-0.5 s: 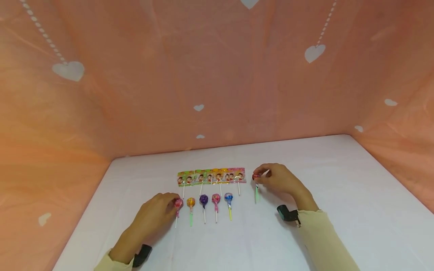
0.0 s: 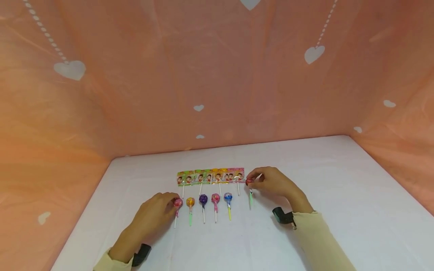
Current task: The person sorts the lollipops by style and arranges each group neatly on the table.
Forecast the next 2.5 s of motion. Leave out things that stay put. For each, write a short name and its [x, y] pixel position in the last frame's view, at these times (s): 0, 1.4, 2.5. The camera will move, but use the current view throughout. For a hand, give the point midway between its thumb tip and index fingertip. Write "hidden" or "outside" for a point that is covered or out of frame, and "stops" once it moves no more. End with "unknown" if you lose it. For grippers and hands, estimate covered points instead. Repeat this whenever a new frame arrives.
red round lollipop with green stick: [250, 190] [243, 201] [240, 205]
right hand: [245, 184] [238, 196] [234, 201]

